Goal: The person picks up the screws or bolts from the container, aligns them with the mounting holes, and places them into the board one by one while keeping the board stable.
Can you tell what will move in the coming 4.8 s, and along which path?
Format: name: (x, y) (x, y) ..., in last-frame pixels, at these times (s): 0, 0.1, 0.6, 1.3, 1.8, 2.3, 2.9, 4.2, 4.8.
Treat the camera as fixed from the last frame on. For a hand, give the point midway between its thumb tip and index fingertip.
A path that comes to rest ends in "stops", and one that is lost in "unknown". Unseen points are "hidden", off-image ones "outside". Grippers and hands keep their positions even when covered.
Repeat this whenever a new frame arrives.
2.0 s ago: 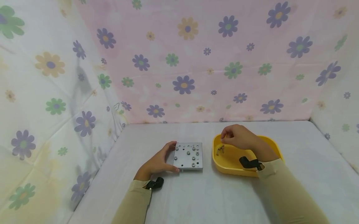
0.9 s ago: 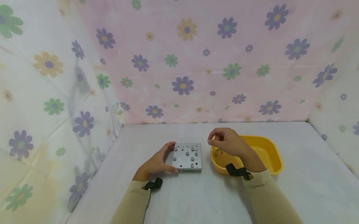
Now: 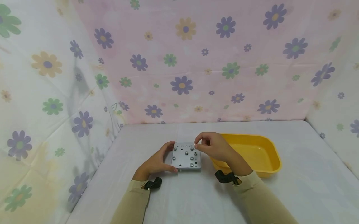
small silver screw: (195, 147) (194, 148) (188, 152) (183, 156) (180, 160) (180, 163) (180, 164) stops
right hand: (192, 146) (190, 146) (185, 151) (180, 156) (176, 160) (175, 162) (175, 163) (178, 164) (178, 164)

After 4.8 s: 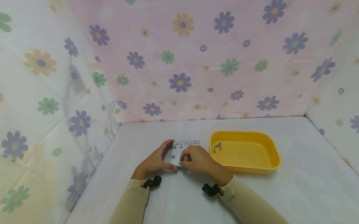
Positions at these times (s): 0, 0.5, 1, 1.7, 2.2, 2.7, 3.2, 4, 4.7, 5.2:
right hand: (177, 162) (179, 159) (187, 153) (202, 147) (210, 145) (215, 145) (215, 144) (213, 147) (216, 149) (216, 149)

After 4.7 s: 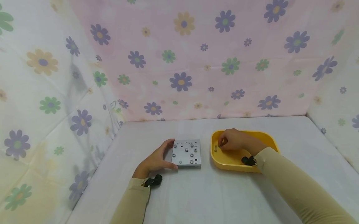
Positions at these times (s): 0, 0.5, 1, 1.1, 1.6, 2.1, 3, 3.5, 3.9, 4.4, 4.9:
small silver screw: (220, 145) (220, 146) (218, 143) (218, 143) (219, 138) (215, 136) (206, 140) (200, 144) (186, 143) (182, 144) (181, 145)
right hand: (217, 148) (217, 148) (215, 144) (215, 143) (214, 136) (212, 133) (203, 138) (196, 143) (183, 141) (178, 141) (177, 143)

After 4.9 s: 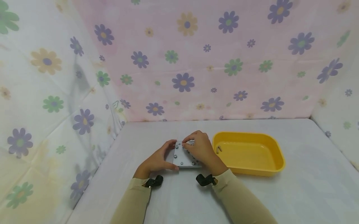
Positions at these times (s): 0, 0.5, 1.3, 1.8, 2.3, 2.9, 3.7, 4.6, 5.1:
right hand: (179, 144) (179, 145) (180, 146) (180, 147) (180, 147) (180, 145) (196, 148) (215, 146) (219, 148)

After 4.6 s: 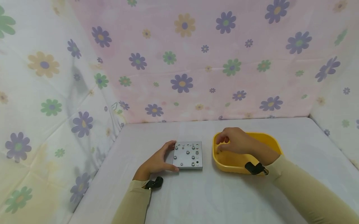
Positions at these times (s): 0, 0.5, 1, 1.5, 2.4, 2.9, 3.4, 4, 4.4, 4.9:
small silver screw: (220, 149) (220, 149) (220, 149) (221, 149) (222, 149) (223, 148) (223, 146) (220, 141) (215, 138) (210, 135)
right hand: (214, 147) (218, 148) (217, 148) (216, 150) (218, 152) (220, 150) (219, 145) (216, 140) (212, 138) (207, 135)

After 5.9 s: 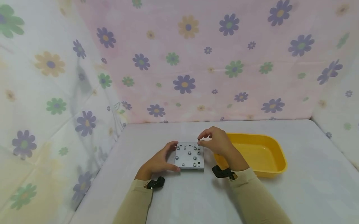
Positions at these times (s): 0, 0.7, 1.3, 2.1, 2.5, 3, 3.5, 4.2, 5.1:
right hand: (194, 142) (193, 144) (194, 143) (195, 144) (195, 145) (195, 145) (195, 145) (196, 145) (200, 137)

